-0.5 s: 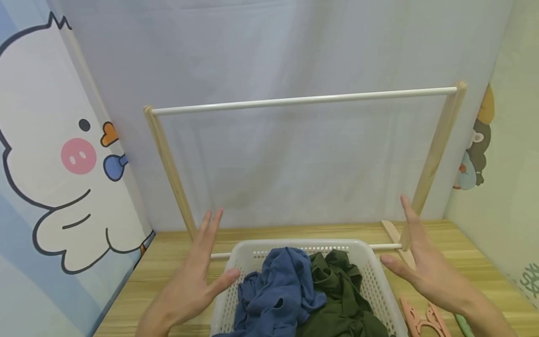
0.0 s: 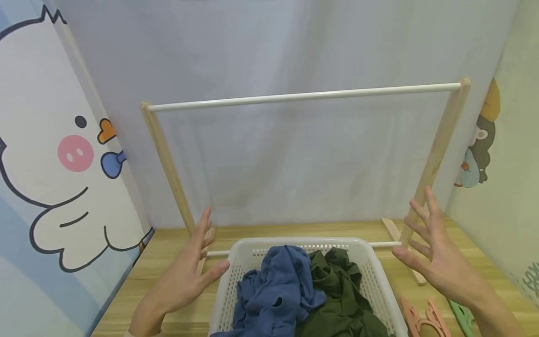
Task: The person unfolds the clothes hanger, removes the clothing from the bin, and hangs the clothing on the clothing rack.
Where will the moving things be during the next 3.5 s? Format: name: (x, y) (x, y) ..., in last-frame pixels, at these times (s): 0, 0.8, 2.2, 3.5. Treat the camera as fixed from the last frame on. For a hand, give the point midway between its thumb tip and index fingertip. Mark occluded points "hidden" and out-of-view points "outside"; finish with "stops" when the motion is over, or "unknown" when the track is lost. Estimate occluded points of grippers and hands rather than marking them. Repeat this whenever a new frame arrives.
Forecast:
left hand: (220, 230) (233, 257) (233, 261) (234, 261)
right hand: (399, 217) (396, 218) (452, 255) unknown

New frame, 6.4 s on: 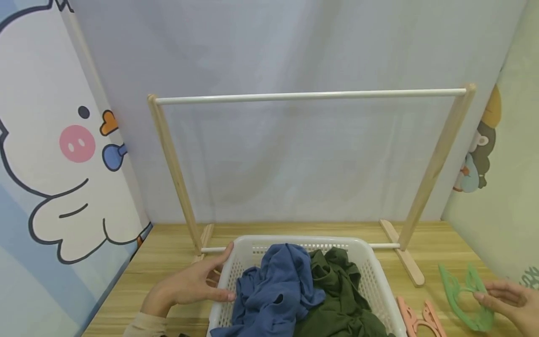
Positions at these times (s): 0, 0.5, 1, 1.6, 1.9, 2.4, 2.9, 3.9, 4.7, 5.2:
green folding clothes hanger: hidden (454, 274) (438, 252) (401, 225) (392, 222) (385, 223) (377, 223) (338, 238) (318, 257) (318, 263)
left hand: (234, 258) (234, 259) (233, 258) (233, 259) (234, 259) (233, 258) (232, 251) (276, 238) (301, 243) (302, 246)

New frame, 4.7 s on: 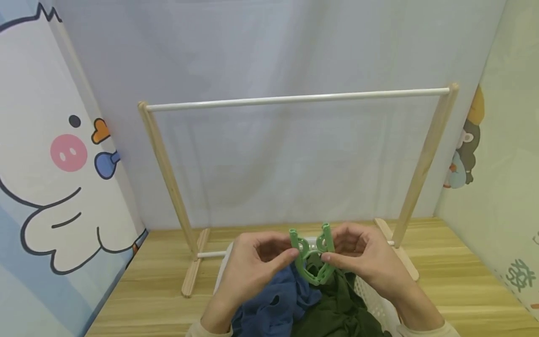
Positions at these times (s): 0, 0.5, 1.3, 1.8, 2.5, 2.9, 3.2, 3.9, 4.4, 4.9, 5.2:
green folding clothes hanger: (312, 256) (312, 263) (307, 272) (303, 257) (307, 242) (306, 234) (303, 226) (303, 234) (297, 225) (290, 228) (296, 231)
left hand: (295, 243) (296, 246) (275, 237) (260, 229) (256, 231) (254, 227) (249, 219) (266, 248) (265, 248) (270, 250) (272, 251)
right hand: (318, 245) (320, 239) (332, 236) (340, 232) (351, 223) (352, 222) (350, 223) (355, 224) (347, 228) (342, 238) (341, 237)

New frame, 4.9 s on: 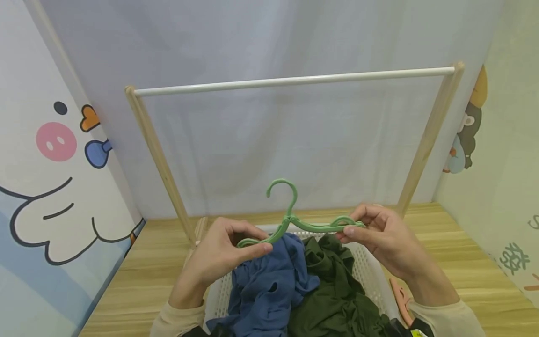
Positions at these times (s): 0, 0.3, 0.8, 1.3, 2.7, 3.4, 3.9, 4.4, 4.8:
green folding clothes hanger: (288, 217) (294, 221) (296, 223) (297, 219) (274, 202) (272, 212) (276, 218) (274, 205) (270, 203)
left hand: (268, 240) (270, 241) (271, 242) (272, 239) (249, 224) (247, 229) (249, 232) (246, 225) (246, 224)
right hand: (341, 227) (340, 225) (335, 232) (339, 224) (356, 211) (361, 212) (357, 222) (360, 219) (362, 219)

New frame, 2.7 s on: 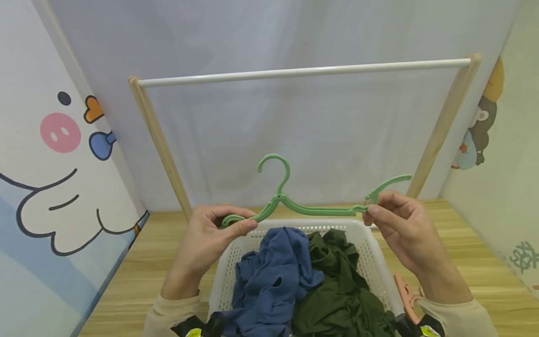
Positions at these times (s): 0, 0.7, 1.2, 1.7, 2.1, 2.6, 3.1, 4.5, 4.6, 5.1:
green folding clothes hanger: (279, 197) (277, 207) (281, 213) (279, 200) (275, 198) (273, 198) (283, 206) (315, 228) stops
left hand: (253, 218) (252, 223) (254, 227) (251, 219) (250, 218) (250, 219) (257, 225) (284, 238) stops
right hand: (364, 207) (368, 209) (363, 218) (366, 215) (369, 215) (366, 218) (369, 207) (325, 236) stops

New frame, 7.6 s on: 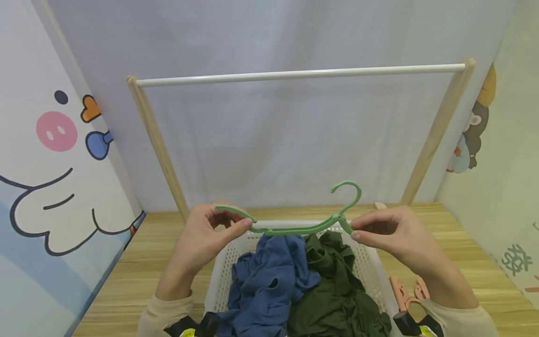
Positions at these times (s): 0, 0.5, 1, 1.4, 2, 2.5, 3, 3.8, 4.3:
green folding clothes hanger: (339, 216) (344, 215) (347, 210) (346, 212) (340, 221) (329, 225) (324, 225) (340, 231) (348, 232)
left hand: (249, 220) (251, 226) (252, 231) (252, 233) (257, 232) (260, 238) (266, 239) (278, 244) (278, 243)
right hand: (344, 227) (350, 225) (350, 223) (350, 224) (346, 231) (337, 235) (335, 229) (332, 231) (341, 230)

